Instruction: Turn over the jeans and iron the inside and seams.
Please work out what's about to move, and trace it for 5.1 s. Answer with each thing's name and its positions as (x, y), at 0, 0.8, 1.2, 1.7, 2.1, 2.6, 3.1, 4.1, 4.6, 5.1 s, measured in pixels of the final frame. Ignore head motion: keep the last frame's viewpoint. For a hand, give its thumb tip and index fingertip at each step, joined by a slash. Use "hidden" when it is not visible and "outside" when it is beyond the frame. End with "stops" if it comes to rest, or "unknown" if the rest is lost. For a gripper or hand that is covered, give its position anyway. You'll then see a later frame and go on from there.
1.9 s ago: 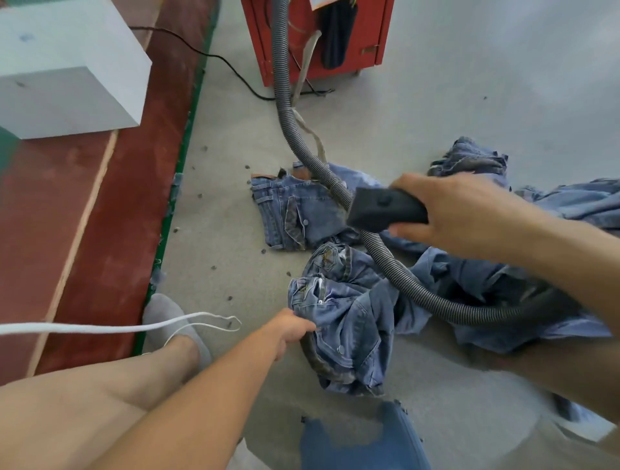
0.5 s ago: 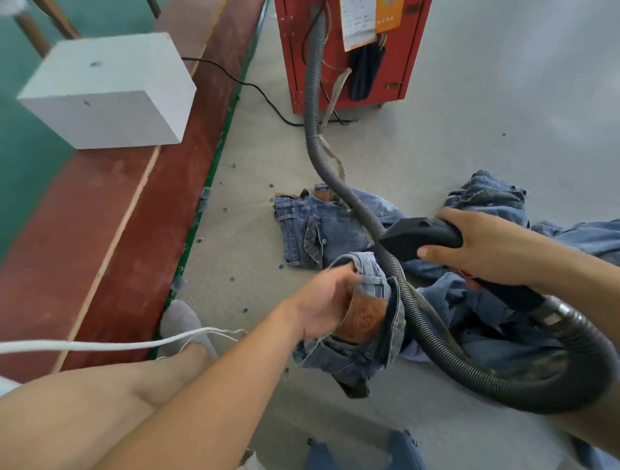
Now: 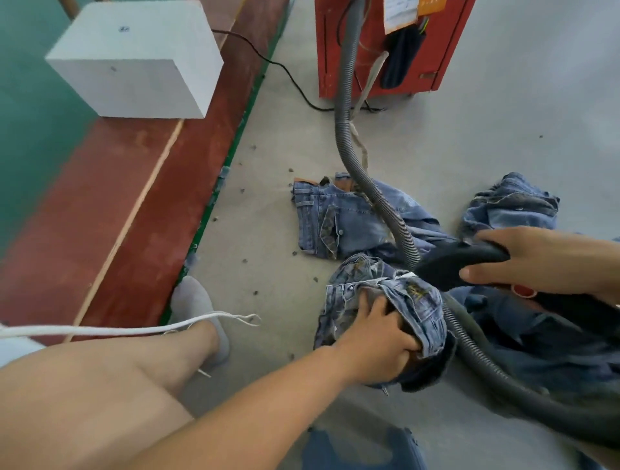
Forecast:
black handheld garment tool with ribbed hose: (465, 264) (409, 252) (401, 253) (430, 238) (497, 192) (467, 201) (467, 202) (446, 243) (435, 235) (497, 222)
blue jeans with white pocket lining: (386, 320) (363, 307) (372, 309) (395, 315) (419, 306) (419, 304) (399, 281) (388, 271) (400, 285) (404, 273)
left hand: (402, 343)/(418, 340) (432, 329)/(432, 320) (417, 317)/(434, 322) (364, 276)/(345, 272) (403, 249)/(404, 268) (415, 266)/(405, 277) (374, 250)/(379, 251) (412, 277)/(419, 271) (458, 316)/(455, 280) (392, 304)/(384, 290)
right hand: (454, 267)/(468, 262) (390, 296)/(407, 258) (413, 277)/(413, 252) (438, 270)/(437, 249) (490, 215)/(502, 203) (458, 217)/(473, 212) (463, 215)/(477, 211) (421, 273)/(434, 279) (411, 263)/(438, 271) (465, 252)/(474, 246)

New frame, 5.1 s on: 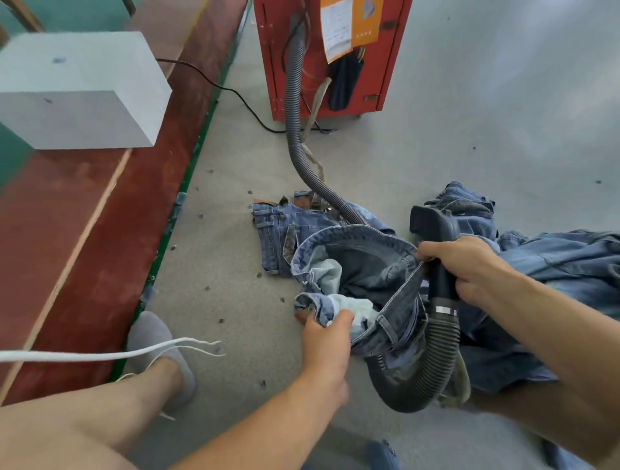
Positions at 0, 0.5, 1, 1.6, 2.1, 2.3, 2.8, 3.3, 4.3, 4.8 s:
black handheld garment tool with ribbed hose: (436, 231) (427, 228) (457, 219) (453, 221) (438, 229) (429, 231) (471, 216) (468, 230) (467, 197) (454, 234)
blue jeans with white pocket lining: (360, 286) (360, 314) (380, 288) (380, 288) (377, 301) (382, 326) (403, 309) (411, 301) (408, 304) (400, 298)
left hand: (352, 318)/(344, 305) (326, 328)/(292, 355) (336, 294)/(350, 290) (342, 284)/(348, 287) (321, 318)/(308, 267) (338, 319)/(341, 306) (355, 252)/(337, 273) (368, 239)/(378, 236) (362, 245)/(372, 244) (336, 238)/(339, 260)
right hand: (413, 260)/(420, 255) (411, 266)/(418, 249) (439, 249)/(451, 243) (441, 262)/(447, 245) (428, 269)/(435, 246) (421, 270)/(428, 247) (452, 245)/(462, 236) (469, 251)/(480, 247) (461, 222)/(476, 224) (453, 266)/(468, 276)

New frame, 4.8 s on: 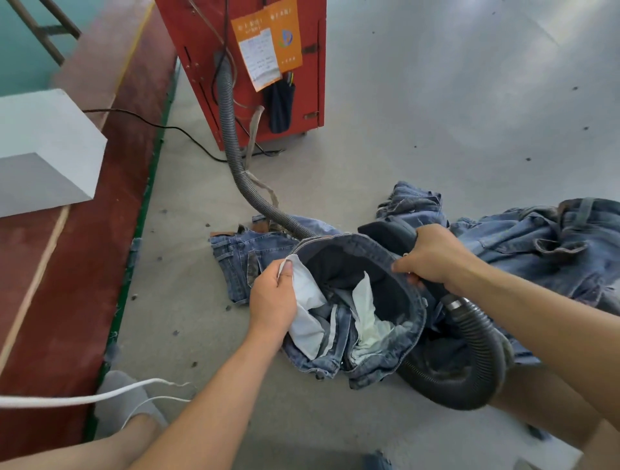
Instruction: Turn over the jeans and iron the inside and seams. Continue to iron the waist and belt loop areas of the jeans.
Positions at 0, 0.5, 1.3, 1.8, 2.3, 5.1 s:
black handheld garment tool with ribbed hose: (392, 236) (359, 224) (396, 217) (397, 219) (384, 237) hidden
blue jeans with white pocket lining: (354, 308) (327, 332) (339, 304) (337, 308) (343, 345) hidden
left hand: (283, 262)/(288, 284) (352, 331)/(343, 332) (295, 280)/(300, 260) (283, 268)/(284, 243) (325, 331)/(319, 346) unknown
right hand: (397, 267)/(412, 274) (367, 262)/(372, 253) (397, 250)/(402, 240) (398, 254)/(404, 245) (393, 268)/(398, 257) unknown

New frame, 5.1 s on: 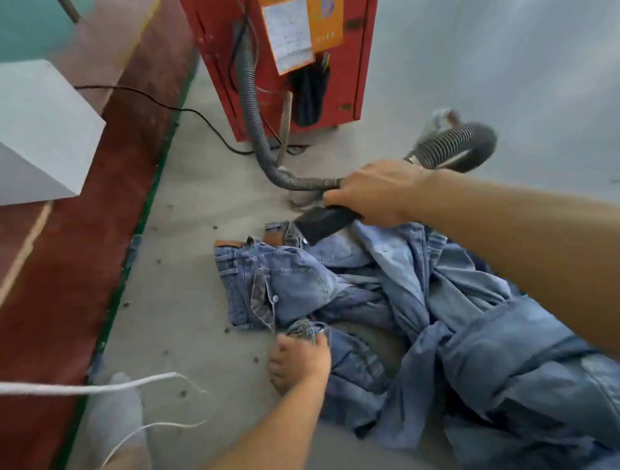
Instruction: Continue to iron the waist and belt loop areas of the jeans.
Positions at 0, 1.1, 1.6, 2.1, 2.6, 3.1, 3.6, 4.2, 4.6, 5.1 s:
black handheld garment tool with ribbed hose: hidden (423, 320) (396, 412) (391, 455) (379, 418) (376, 321) (357, 352) (374, 312) (430, 256) (435, 282)
blue jeans with white pocket lining: hidden outside (305, 432) (294, 445) (311, 429) (307, 429) (296, 435) (290, 453) (303, 448) (310, 418)

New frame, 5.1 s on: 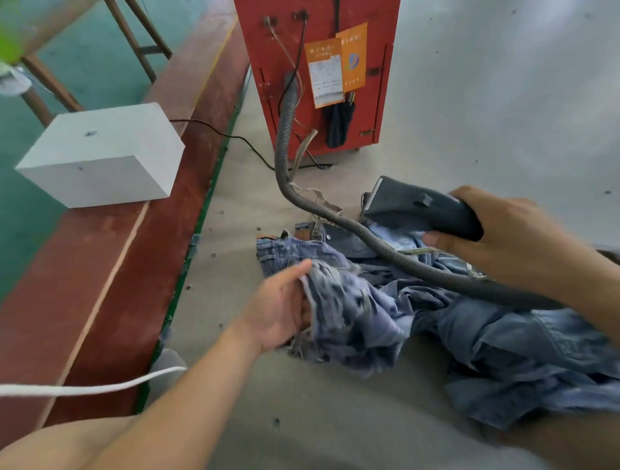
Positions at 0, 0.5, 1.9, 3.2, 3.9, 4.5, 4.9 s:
black handheld garment tool with ribbed hose: (421, 208) (410, 228) (377, 250) (386, 241) (393, 255) (422, 240) (427, 231)
blue jeans with white pocket lining: (351, 320) (326, 305) (339, 309) (336, 312) (364, 344) (375, 304) (369, 336)
left hand: (314, 261)/(336, 273) (293, 254)/(311, 252) (268, 224)/(333, 238) (269, 234)/(329, 253) (326, 328)/(338, 335) (355, 294)/(377, 304) (388, 344)/(372, 340)
right hand: (429, 236)/(445, 222) (422, 259)/(428, 229) (389, 272)/(390, 250) (394, 262)/(398, 238) (403, 276)/(400, 251) (431, 263)/(426, 234) (437, 252)/(435, 227)

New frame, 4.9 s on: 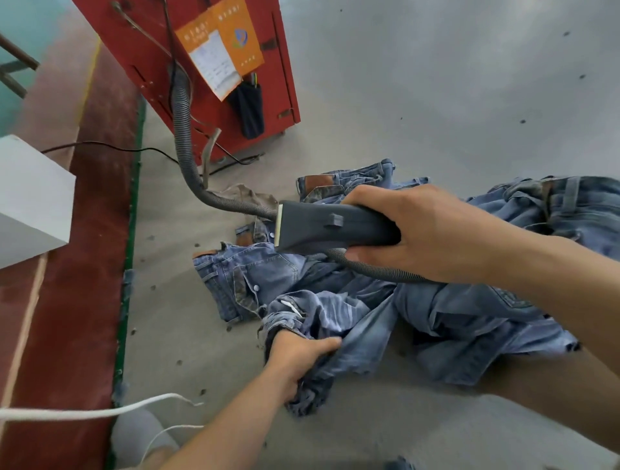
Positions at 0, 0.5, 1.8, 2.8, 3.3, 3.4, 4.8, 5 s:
black handheld garment tool with ribbed hose: (334, 228) (337, 219) (343, 208) (257, 295) (308, 280) (311, 279) (271, 259) (304, 264)
blue jeans with white pocket lining: (325, 337) (324, 307) (306, 317) (274, 365) (281, 340) (280, 343) (275, 334) (275, 331)
left hand: (345, 340)/(330, 339) (299, 274)/(326, 286) (264, 275)/(295, 282) (213, 311)/(256, 310) (227, 315)/(244, 309) (226, 314)/(254, 311) (227, 298)/(253, 296) (220, 324)/(229, 308)
right hand: (349, 251)/(344, 219) (351, 242)/(349, 213) (356, 229)/(346, 202) (277, 316)/(259, 289) (331, 296)/(304, 269) (332, 295)/(307, 268) (285, 280)/(285, 252) (313, 282)/(309, 252)

